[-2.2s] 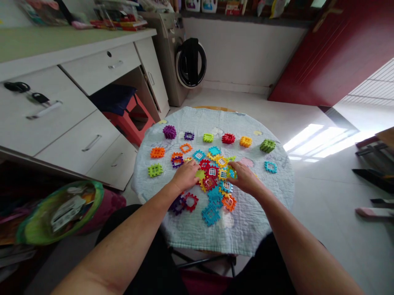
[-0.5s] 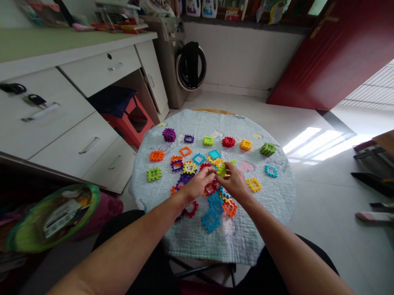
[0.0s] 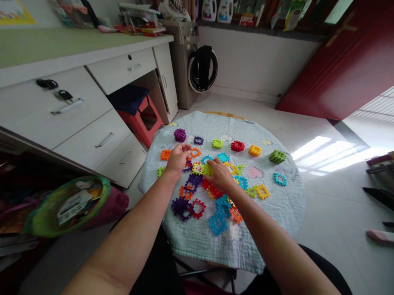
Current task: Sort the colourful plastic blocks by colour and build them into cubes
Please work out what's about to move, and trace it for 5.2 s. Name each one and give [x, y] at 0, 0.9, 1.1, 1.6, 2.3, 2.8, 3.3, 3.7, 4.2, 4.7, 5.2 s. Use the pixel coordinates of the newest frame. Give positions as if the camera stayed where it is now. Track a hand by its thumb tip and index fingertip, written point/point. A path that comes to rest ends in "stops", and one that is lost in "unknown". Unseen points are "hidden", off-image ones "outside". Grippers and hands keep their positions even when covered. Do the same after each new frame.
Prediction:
solid lime green tile: [207, 170] [199, 163] [201, 163] [203, 165] [218, 141] stops
purple frame tile: [187, 166] [187, 166] [187, 166] [187, 166] [187, 166] [187, 166] [187, 166] [187, 166] [187, 166] [186, 165] [193, 156]
left hand: [191, 153]/[191, 149] [195, 152]/[202, 157] [197, 155]/[209, 159] [201, 157]/[212, 161] [191, 154]/[193, 154] [189, 152]/[192, 149] [187, 153]/[189, 149] [203, 176]/[208, 168] [205, 174]/[211, 167] [182, 170]/[187, 163] [194, 164]/[195, 158]
right hand: [206, 176]/[205, 166] [197, 170]/[198, 159] [198, 173]/[198, 157] [203, 174]/[202, 162] [219, 145]/[221, 138] [216, 147]/[218, 140] [218, 162]/[218, 147] [211, 193]/[210, 171] [218, 188]/[213, 177] [222, 192]/[218, 182] [223, 188]/[219, 180]

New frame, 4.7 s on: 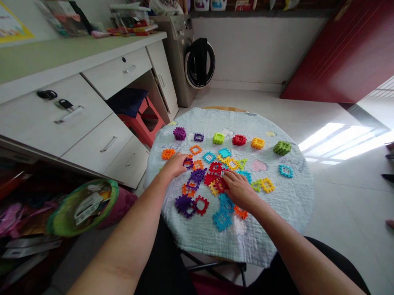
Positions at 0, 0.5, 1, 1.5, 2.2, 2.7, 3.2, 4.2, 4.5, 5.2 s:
purple frame tile: [188, 163] [193, 154] [220, 174] [213, 181] hidden hidden hidden hidden hidden hidden
purple window tile: [198, 175] [198, 175] [198, 175] [198, 175] [184, 166] [182, 173] stops
solid purple tile: [183, 204] [183, 204] [183, 204] [183, 204] [183, 204] [183, 204] [187, 204] [199, 189] [195, 186] [202, 193]
left hand: [184, 168]/[188, 161] [194, 161]/[195, 155] [216, 174]/[223, 175] [195, 171]/[196, 167] [186, 171]/[188, 168] [183, 180]/[187, 176] [190, 211]/[191, 198] [202, 198]/[202, 180] [197, 195]/[203, 179] [198, 200]/[207, 186]
right hand: [225, 188]/[220, 178] [225, 184]/[221, 176] [220, 183]/[219, 168] [218, 189]/[216, 175] [229, 183]/[226, 173] [231, 202]/[226, 193] [226, 205]/[221, 199] [231, 196]/[227, 192] stops

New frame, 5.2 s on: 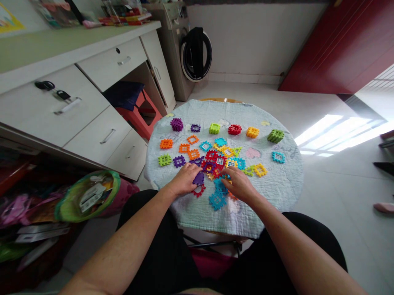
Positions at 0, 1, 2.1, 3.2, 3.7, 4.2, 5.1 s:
solid purple tile: [198, 178] [209, 168] [214, 170] [205, 157] [200, 151] [194, 132] [194, 126]
left hand: [195, 184]/[203, 172] [206, 174]/[214, 164] [215, 180]/[220, 155] [200, 150]/[210, 150] [196, 146]/[203, 145] [182, 139]/[187, 139] [175, 139]/[178, 137]
right hand: [224, 180]/[220, 177] [227, 175]/[224, 172] [215, 179]/[212, 164] [206, 166]/[201, 149] [198, 158]/[198, 148] [193, 139]/[194, 130] [194, 131]/[196, 125]

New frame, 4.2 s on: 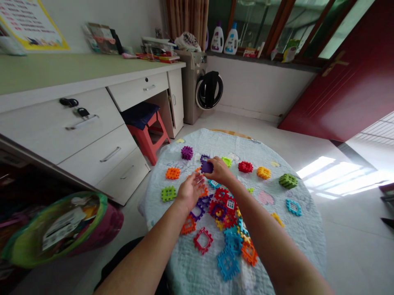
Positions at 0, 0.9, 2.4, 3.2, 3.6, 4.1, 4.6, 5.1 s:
purple frame tile: hidden hidden [218, 209] [221, 217] [224, 216] [218, 212] [205, 210] [219, 208]
solid purple tile: [207, 166] [204, 157] stops
purple frame tile: [196, 211] [196, 211] [196, 211] [197, 210] [204, 205] [207, 214] hidden hidden
left hand: [194, 175]/[199, 174] [187, 172]/[189, 171] [210, 192]/[213, 188] [188, 214]/[196, 209] [197, 212]/[202, 212] [204, 193]/[208, 190] [189, 175]/[191, 171] [185, 201]/[191, 193]
right hand: [205, 174]/[206, 164] [203, 162]/[206, 156] [218, 221]/[217, 207] [220, 227]/[217, 207] [222, 224]/[220, 205] [217, 220]/[214, 200] [207, 220]/[205, 207] [218, 218]/[216, 202]

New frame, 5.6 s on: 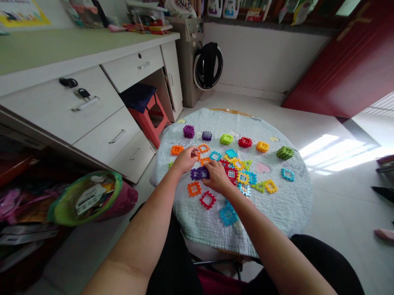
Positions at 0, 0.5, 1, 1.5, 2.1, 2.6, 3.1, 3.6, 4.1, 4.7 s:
purple frame tile: [204, 172] [196, 173] [207, 143] [205, 133] [205, 133] [208, 134] stops
left hand: [196, 160]/[200, 152] [198, 150]/[198, 146] [195, 145]/[195, 143] [195, 145]/[195, 144] [196, 146]/[196, 144] [206, 155]/[206, 153] [210, 163]/[211, 162] [230, 190]/[237, 180] [215, 172]/[217, 169] [210, 184]/[214, 170]
right hand: [204, 180]/[203, 169] [198, 180]/[198, 171] [207, 150]/[208, 142] [207, 138]/[208, 132] [204, 139]/[206, 131] [252, 159]/[252, 149] [253, 189]/[251, 185] [245, 185]/[244, 173] [243, 182]/[240, 174] [243, 181]/[240, 175]

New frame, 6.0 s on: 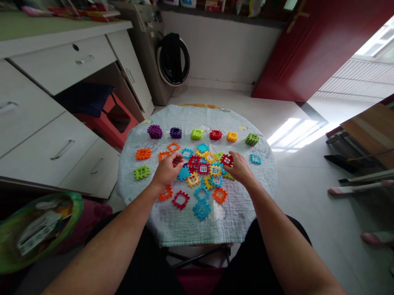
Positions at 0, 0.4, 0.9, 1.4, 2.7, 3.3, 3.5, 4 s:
red window tile: [227, 160] [228, 162] [226, 163] [218, 164] [211, 165] [205, 162] [205, 163] [202, 168]
left hand: [183, 163]/[183, 159] [183, 169]/[185, 163] [181, 175]/[186, 165] [182, 180]/[186, 167] [190, 172]/[192, 171] [203, 168]/[203, 165] [203, 170]/[206, 163] [201, 165]/[205, 168]
right hand: [225, 166]/[227, 154] [228, 168]/[225, 157] [226, 169]/[223, 159] [217, 170]/[216, 160] [214, 172]/[209, 163] [203, 169]/[205, 157] [202, 171]/[203, 156] [203, 176]/[200, 161]

